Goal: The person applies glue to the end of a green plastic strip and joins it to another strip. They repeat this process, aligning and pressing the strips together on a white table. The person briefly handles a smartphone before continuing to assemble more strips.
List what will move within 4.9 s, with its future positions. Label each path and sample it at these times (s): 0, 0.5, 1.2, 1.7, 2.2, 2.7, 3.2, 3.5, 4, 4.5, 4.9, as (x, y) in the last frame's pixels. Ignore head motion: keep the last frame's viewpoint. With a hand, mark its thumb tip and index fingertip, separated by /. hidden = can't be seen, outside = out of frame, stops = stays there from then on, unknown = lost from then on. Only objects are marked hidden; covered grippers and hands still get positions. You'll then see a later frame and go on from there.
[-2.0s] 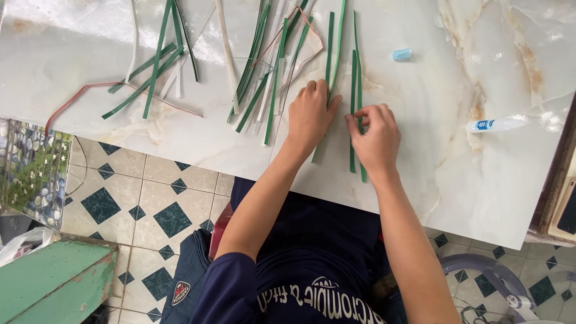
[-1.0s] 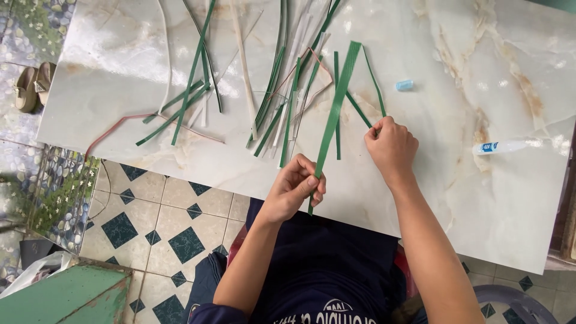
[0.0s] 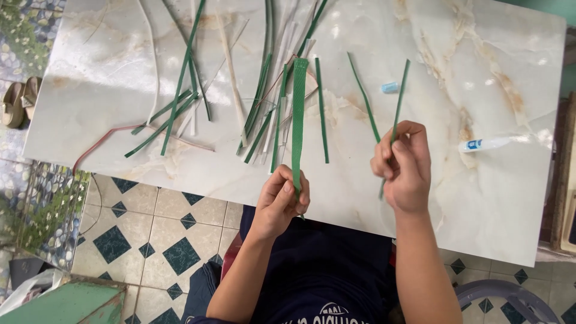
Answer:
long light green plastic strip: (298, 133) (335, 152) (333, 147) (318, 132) (306, 119) (313, 128) (126, 54) (137, 43) stops
short dark green plastic strip: (394, 131) (402, 182) (390, 178) (391, 161) (345, 134) (325, 129) (130, 62) (134, 54) (141, 38) stops
clear glue bottle with blue label: (484, 144) (484, 144) (484, 144) (484, 144) (484, 144) (484, 144) (484, 144) (484, 144) (482, 133) (465, 151) (456, 168)
small light blue cap: (390, 87) (390, 87) (390, 87) (390, 87) (390, 87) (390, 87) (390, 87) (390, 87) (390, 87) (394, 88) (462, 125)
left hand: (290, 182)/(296, 188) (314, 190)/(318, 198) (316, 188)/(318, 195) (307, 171)/(307, 178) (303, 154)/(305, 153) (309, 164)/(311, 158) (124, 65)/(129, 66) (140, 35)/(126, 21) (364, 128)/(363, 118) (387, 90)/(391, 86) (456, 123)/(474, 111)
right hand: (397, 141)/(395, 131) (412, 179)/(379, 212) (398, 180)/(375, 208) (394, 163)/(373, 187) (340, 138)/(321, 127) (320, 137)/(314, 120) (389, 152)/(378, 144) (488, 165)/(484, 159) (467, 127)/(468, 125) (458, 159)/(459, 151) (453, 169)/(464, 160)

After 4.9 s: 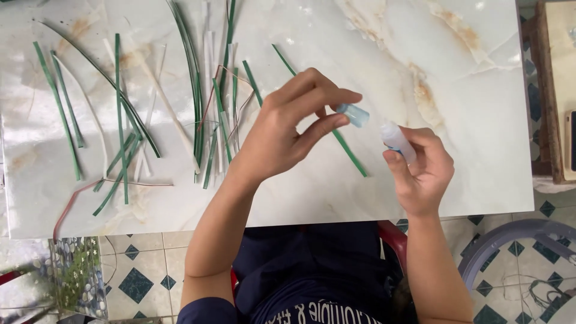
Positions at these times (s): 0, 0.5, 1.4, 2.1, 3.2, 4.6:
clear glue bottle with blue label: (399, 144) (383, 149) (367, 158) (359, 169) (373, 55) (322, 284)
small light blue cap: (355, 115) (355, 132) (345, 143) (328, 158) (381, 42) (331, 276)
left hand: (346, 116)/(358, 98) (364, 133)/(350, 130) (349, 138)/(346, 96) (339, 165)/(332, 152) (346, 261)/(342, 259) (270, 262)/(262, 229)
right hand: (389, 150)/(400, 135) (374, 157)/(390, 140) (360, 162)/(375, 149) (354, 171)/(363, 160) (358, 67)/(367, 59) outside/(287, 302)

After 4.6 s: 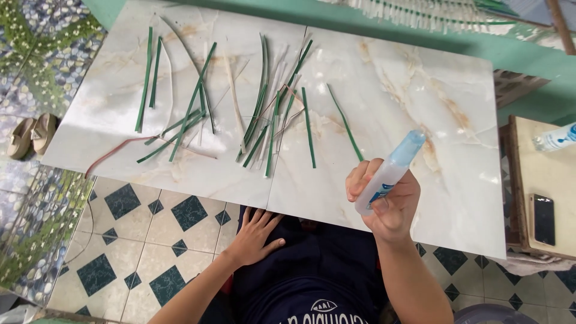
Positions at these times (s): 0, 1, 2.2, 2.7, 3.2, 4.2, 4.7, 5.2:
clear glue bottle with blue label: (384, 180) (444, 115) (424, 92) (409, 95) (384, 113) (389, 116) (402, 132) (364, 170)
small light blue cap: (408, 148) (381, 147) (480, 48) (451, 50) (408, 63) (415, 68) (381, 124) (364, 152)
right hand: (374, 199)/(365, 178) (424, 112)/(433, 96) (385, 108)/(411, 104) (377, 117)/(393, 87) (447, 151)/(353, 101) (450, 153)/(357, 104) (421, 137)/(392, 103) (392, 143)/(386, 138)

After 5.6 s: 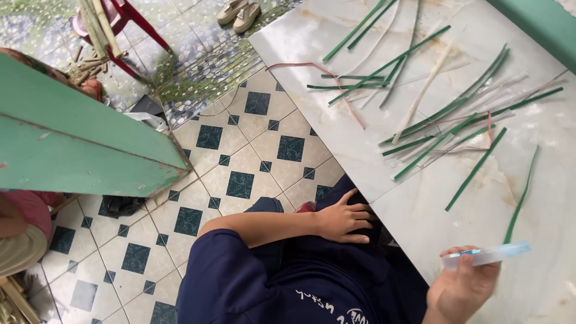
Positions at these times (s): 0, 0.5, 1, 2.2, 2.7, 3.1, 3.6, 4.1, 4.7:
long wavy green plastic strip: (519, 209) (519, 209) (519, 209) (519, 209) (519, 209) (519, 209) (519, 209) (544, 224) outside
short dark green plastic strip: (476, 169) (476, 169) (476, 169) (476, 169) (476, 169) (476, 169) (476, 169) (489, 175) (535, 159)
clear glue bottle with blue label: (475, 257) (485, 297) (474, 298) hidden hidden hidden hidden hidden hidden
small light blue cap: (514, 250) (533, 304) (512, 309) hidden hidden hidden hidden hidden hidden
left hand: (367, 242)/(371, 227) (372, 237)/(369, 228) (378, 236)/(373, 227) unknown
right hand: (467, 252)/(476, 253) (505, 298)/(486, 277) (482, 289)/(469, 278) unknown

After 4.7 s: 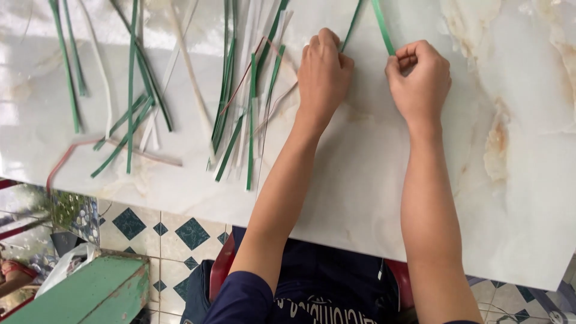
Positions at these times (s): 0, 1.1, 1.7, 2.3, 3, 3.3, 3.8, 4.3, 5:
long wavy green plastic strip: (393, 59) (472, 31) (452, 48) (425, 73) (402, 77) (403, 79) (409, 70) (410, 66) (346, 82)
short dark green plastic strip: (342, 50) (381, 43) (371, 57) (331, 31) (312, 38) (308, 38) (310, 37) (371, 24) (339, 46)
left hand: (332, 62)/(333, 50) (412, 6)/(406, 35) (399, 30)/(422, 15) outside outside outside/(377, 5) outside outside/(376, 14) outside/(338, 23)
right hand: (395, 60)/(398, 62) (477, 30)/(487, 11) (456, 48)/(454, 27) (423, 69)/(394, 82) (404, 76)/(375, 86) (399, 78)/(376, 90) (410, 67)/(393, 73) (410, 60)/(414, 38) (350, 103)/(366, 115)

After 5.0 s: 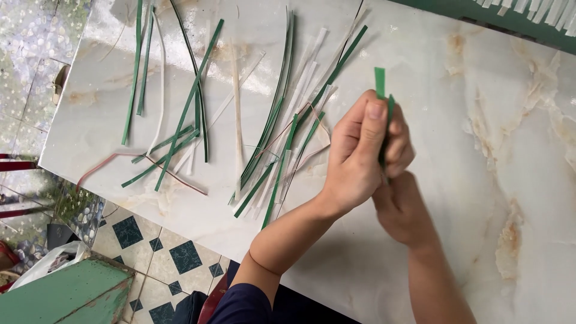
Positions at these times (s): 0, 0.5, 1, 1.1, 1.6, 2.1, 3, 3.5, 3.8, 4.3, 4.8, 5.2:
long wavy green plastic strip: (382, 167) (436, 135) (415, 113) (412, 108) (427, 108) (427, 121) (436, 117) (433, 113) (434, 116) (435, 116) (415, 119) (413, 138)
short dark green plastic strip: (385, 144) (436, 137) (409, 101) (406, 98) (439, 105) (436, 112) (434, 105) (437, 105) (439, 106) (439, 107) (423, 118) (385, 139)
left hand: (378, 104)/(391, 132) (454, 149)/(467, 132) (428, 122)/(440, 128) (426, 117)/(435, 126) (436, 123)/(441, 134) (433, 130)/(431, 118) (430, 123)/(437, 113) (427, 119)/(440, 105) (430, 120)/(443, 104) (426, 129)/(446, 102) (408, 139)/(413, 134) (379, 137)/(379, 136)
right hand: (379, 181)/(392, 195) (426, 155)/(403, 183) (401, 166)/(398, 164) (397, 165)/(389, 164) (407, 148)/(390, 148) (419, 143)/(414, 148) (417, 146)/(419, 135) (415, 144)/(421, 130) (416, 148)/(423, 134) (414, 147)/(422, 133) (415, 142)/(407, 137) (414, 152)/(415, 138)

